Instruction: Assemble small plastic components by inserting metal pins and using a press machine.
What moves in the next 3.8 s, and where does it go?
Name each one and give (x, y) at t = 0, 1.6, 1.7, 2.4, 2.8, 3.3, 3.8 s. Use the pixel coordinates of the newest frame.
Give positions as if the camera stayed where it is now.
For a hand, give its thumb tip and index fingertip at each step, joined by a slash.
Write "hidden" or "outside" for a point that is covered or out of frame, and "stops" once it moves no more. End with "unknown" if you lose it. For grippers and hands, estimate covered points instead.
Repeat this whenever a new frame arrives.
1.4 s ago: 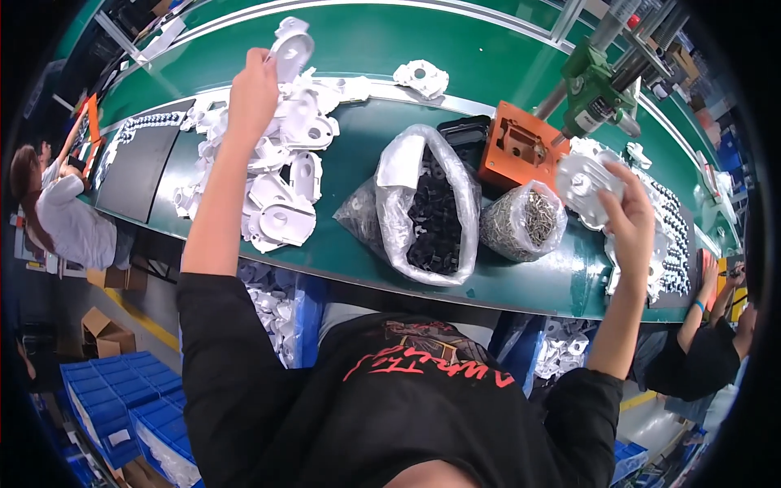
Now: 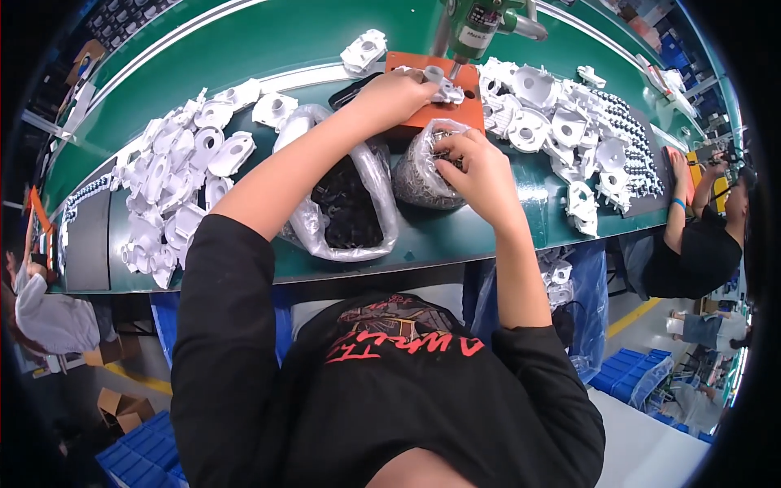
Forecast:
small black plastic clip: hidden (413, 44) (416, 45) (442, 87) stops
small metal pin: hidden (446, 149) (447, 148) (502, 86) (455, 84) stops
left hand: (425, 96)/(424, 90) (421, 60)/(405, 62) (424, 57)/(409, 59) (448, 81)/(446, 71) (443, 73)/(439, 60) (427, 119)/(425, 95) (430, 119)/(430, 96)
right hand: (440, 164)/(439, 145) (449, 152)/(451, 142) (449, 151)/(453, 142) (503, 92)/(505, 85) (462, 79)/(463, 75) (447, 82)/(447, 79) (461, 95)/(450, 83)

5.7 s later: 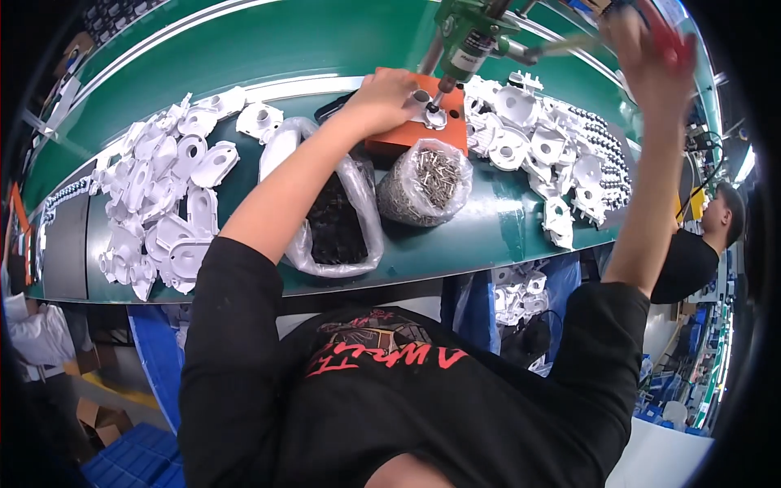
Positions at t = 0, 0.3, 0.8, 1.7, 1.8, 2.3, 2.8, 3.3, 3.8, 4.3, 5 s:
white plastic housing: (420, 109) (433, 105) (314, 38) (406, 13) stops
white plastic housing: hidden hidden (513, 149) (424, 176) (416, 182) (396, 185) (427, 182) (425, 106) (415, 103) (406, 105) (406, 105)
press lever with red grip: (586, 43) (536, 36) (518, 19) stops
left hand: (422, 107)/(417, 81) (419, 106)/(423, 79) (318, 60)/(300, 48) (391, 190)/(398, 156) (386, 196)/(393, 163) (372, 209)/(370, 174) (407, 218)/(401, 176) (412, 114)/(409, 109) (406, 116)/(409, 106) (328, 203)/(324, 193) (325, 192)/(322, 190)

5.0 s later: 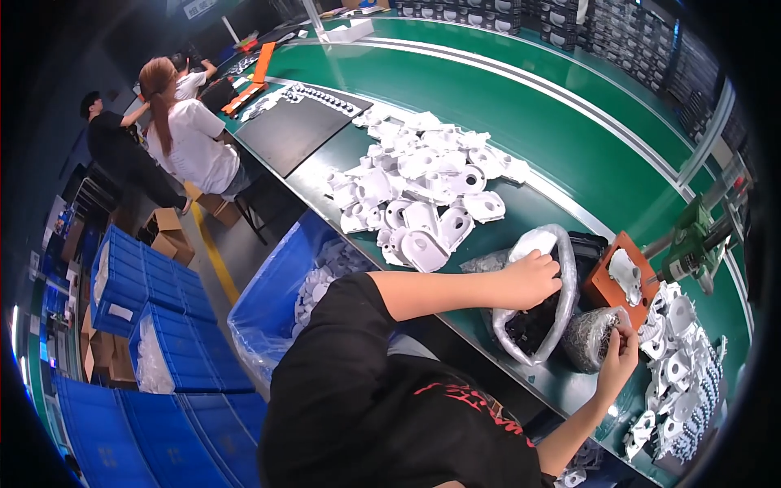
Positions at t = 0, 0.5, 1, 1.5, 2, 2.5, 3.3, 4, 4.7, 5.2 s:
press lever with red grip: (721, 259) (721, 259) (721, 259) (721, 259) (721, 259) (721, 259) (721, 259) (721, 259) (737, 210) (688, 326)
small black plastic clip: hidden hidden (612, 246) (637, 271) (632, 285) stops
small metal pin: hidden hidden hidden hidden (610, 326) (645, 292) (641, 292) (639, 289) hidden hidden
left hand: (543, 294)/(543, 291) (559, 278)/(555, 273) (603, 258)/(608, 247) (641, 264)/(640, 261) (638, 279)/(642, 278) (616, 300)/(623, 278) (617, 299)/(621, 285) (616, 299)/(620, 285) (617, 299)/(618, 288) (613, 293)/(616, 284)
right hand: (618, 333)/(618, 331) (618, 333)/(617, 332) (611, 333)/(615, 330) (608, 333)/(614, 330) (610, 333)/(615, 328) (649, 295)/(649, 292) (642, 294)/(641, 293) (638, 294)/(642, 290) unknown

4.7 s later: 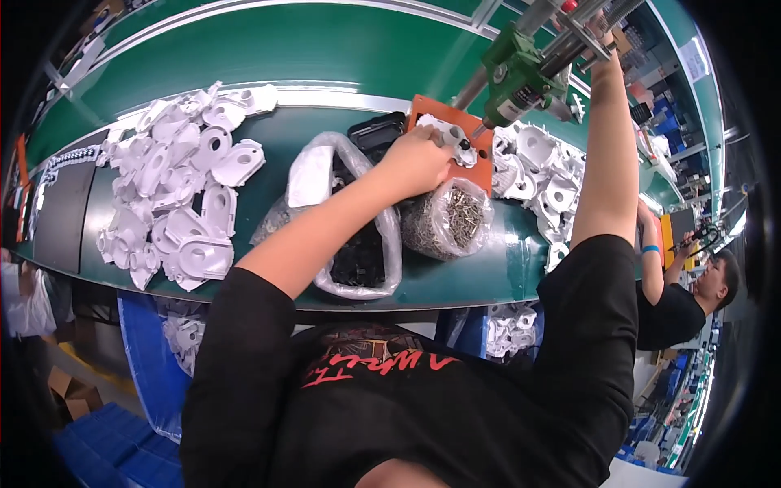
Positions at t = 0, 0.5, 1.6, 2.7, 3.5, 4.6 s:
white plastic housing: (448, 138) (448, 138) (380, 67) (545, 121) stops
white plastic housing: hidden hidden (508, 181) (421, 218) (433, 224) (455, 132)
press lever with red grip: (574, 30) (563, 170) (577, 107) stops
left hand: (449, 166)/(443, 155) (439, 164)/(438, 152) (394, 92)/(383, 67) (374, 199)/(404, 173) (403, 228)/(397, 193) (437, 144)/(443, 138)
right hand: (605, 25)/(592, 19) (515, 253)/(520, 237) (497, 193)/(503, 173) (433, 266)/(452, 187) (406, 266)/(477, 185) (455, 212)/(459, 197)

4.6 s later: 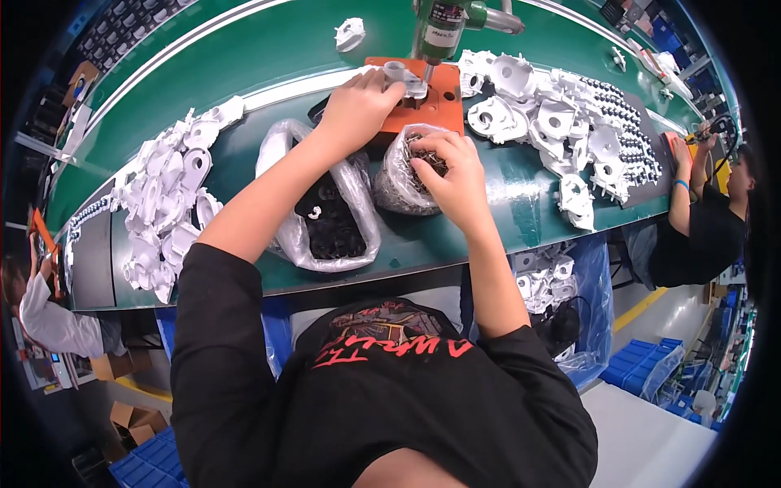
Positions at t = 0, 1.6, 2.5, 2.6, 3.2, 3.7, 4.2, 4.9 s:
small black plastic clip: hidden hidden (397, 69) (409, 70) (406, 55) (415, 70) (425, 88) (415, 89)
small metal pin: hidden hidden (446, 110) (465, 104) (457, 106) (456, 111) (457, 110) (450, 94)
left hand: (386, 99)/(389, 92) (322, 198)/(314, 186) (393, 54)/(389, 58) (405, 57)/(400, 62) (405, 45)/(399, 51) (413, 56)/(412, 55) (423, 79)/(423, 70) (405, 94)/(396, 73)
right hand: (418, 162)/(419, 145) (417, 160)/(419, 151) (450, 117)/(450, 109) (469, 108)/(469, 101) (460, 111)/(461, 105) (458, 114)/(460, 109) (459, 114)/(460, 108) (458, 97)/(461, 90)

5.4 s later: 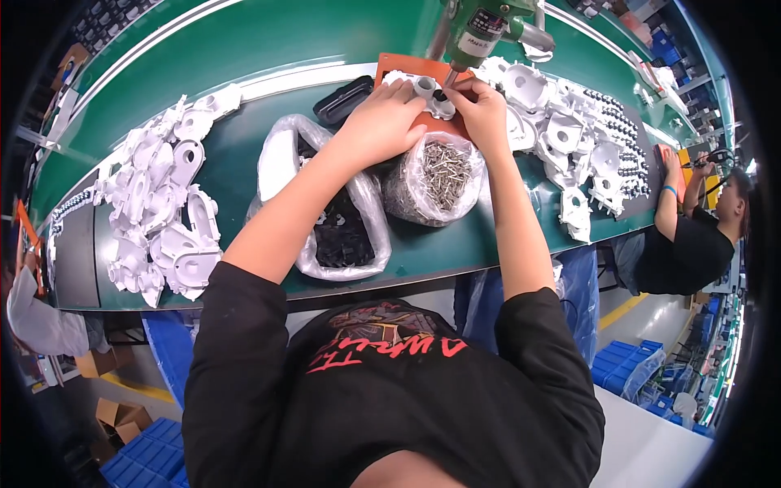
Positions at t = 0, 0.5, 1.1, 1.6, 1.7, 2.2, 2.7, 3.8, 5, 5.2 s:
white plastic housing: (421, 94) (421, 94) (421, 94) (421, 94) (421, 94) (431, 94) (425, 72) (329, 85) stops
white plastic housing: hidden hidden hidden hidden hidden hidden (526, 92) (521, 166) (369, 258) (379, 271)
white oval plastic cover: hidden hidden hidden hidden hidden hidden (207, 258) (214, 248) (361, 242) (371, 250)
press lever with red grip: (541, 15) (541, 15) outside (568, 26) (562, 110) (582, 3) outside stops
left hand: (421, 127)/(419, 104) (418, 120)/(421, 102) (408, 121)/(409, 101) (397, 111)/(395, 88) (424, 120)/(424, 99) (425, 93)/(414, 75) (425, 73)/(408, 58) (191, 252)/(184, 252) (365, 277)/(359, 272) (369, 293)/(367, 263)
right hand: (448, 91)/(449, 89) (465, 103)/(459, 93) unknown

